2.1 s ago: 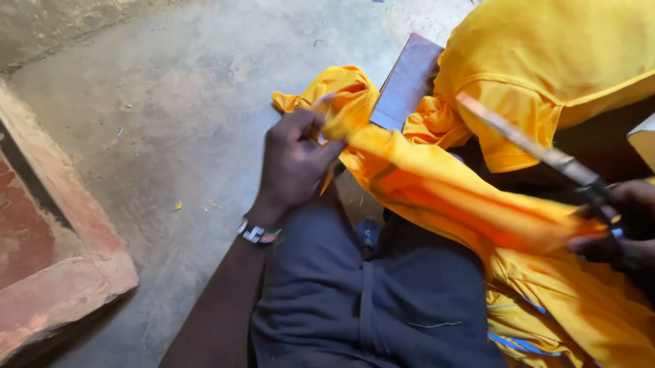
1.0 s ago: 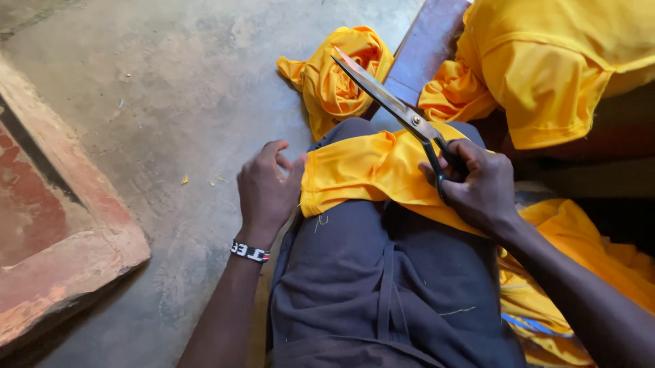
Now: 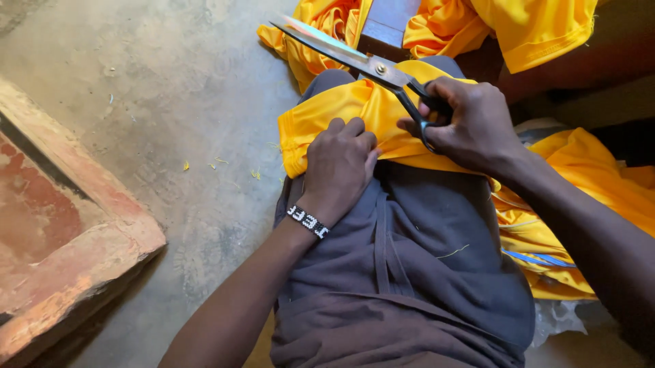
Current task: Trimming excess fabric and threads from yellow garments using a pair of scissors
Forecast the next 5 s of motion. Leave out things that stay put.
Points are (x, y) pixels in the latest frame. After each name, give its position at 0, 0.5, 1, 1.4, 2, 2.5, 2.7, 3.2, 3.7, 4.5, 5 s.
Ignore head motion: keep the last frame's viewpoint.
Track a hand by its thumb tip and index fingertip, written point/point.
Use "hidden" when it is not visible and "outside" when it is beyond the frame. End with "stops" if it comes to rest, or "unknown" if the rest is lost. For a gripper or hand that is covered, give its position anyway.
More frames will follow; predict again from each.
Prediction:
large black-handled metal scissors: (381, 70) (461, 129) (473, 122) (449, 126) (380, 105) (388, 93) (384, 99) (375, 103) (378, 101) (371, 124) (357, 132)
yellow jersey shirt: (414, 128) (439, 143) (444, 146) (443, 154) (415, 135) (393, 128) (386, 125) (379, 127) (377, 124) (377, 138) (358, 138)
left hand: (379, 153)/(369, 151) (352, 128)/(348, 136) (349, 125)/(346, 125) (349, 129)/(346, 128) (278, 146)/(280, 152) (272, 141)/(278, 104) (263, 129)/(268, 118) (297, 149)/(286, 155) (275, 145)/(281, 151) (265, 155)/(272, 162) (251, 162)/(256, 164)
right hand: (402, 123)/(433, 115) (502, 177)/(539, 151) (512, 175)/(545, 144) (512, 156)/(539, 146) (437, 144)/(452, 121) (433, 128)/(455, 119) (420, 131)/(452, 123) (412, 135)/(444, 118) (425, 131)/(442, 114) (408, 152)/(434, 123) (405, 155)/(423, 122)

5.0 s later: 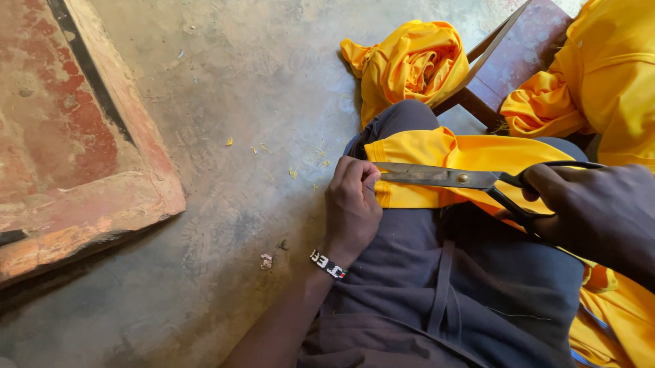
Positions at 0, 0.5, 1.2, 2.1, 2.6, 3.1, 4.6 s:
large black-handled metal scissors: (463, 179) (488, 173) (491, 178) (473, 184) (472, 180) (490, 191) (419, 136)
yellow jersey shirt: (496, 192) (498, 193) (499, 201) (498, 196) (503, 196) (504, 176) (544, 180)
left hand: (368, 175)/(374, 179) (376, 186)/(380, 175) (387, 185)/(392, 172) (375, 170)/(385, 172) (376, 172)/(384, 173) (382, 174)/(385, 177) (405, 190)/(400, 175)
right hand: (510, 217)/(538, 193) (522, 217)/(564, 197) (526, 227)/(568, 207) (512, 212)/(545, 199) (532, 217)/(557, 203) (528, 233)/(574, 215) (431, 192)/(454, 189)

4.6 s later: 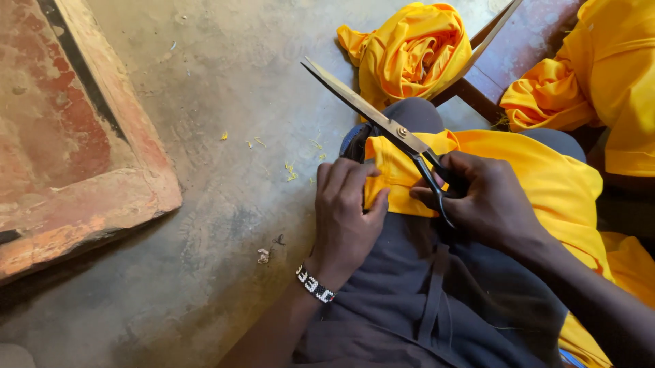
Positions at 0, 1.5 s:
large black-handled metal scissors: (401, 134) (424, 148)
yellow jersey shirt: (532, 184) (554, 193)
left hand: (384, 193)/(378, 178) (389, 166)/(391, 169)
right hand: (414, 194)/(438, 191) (442, 204)/(462, 193)

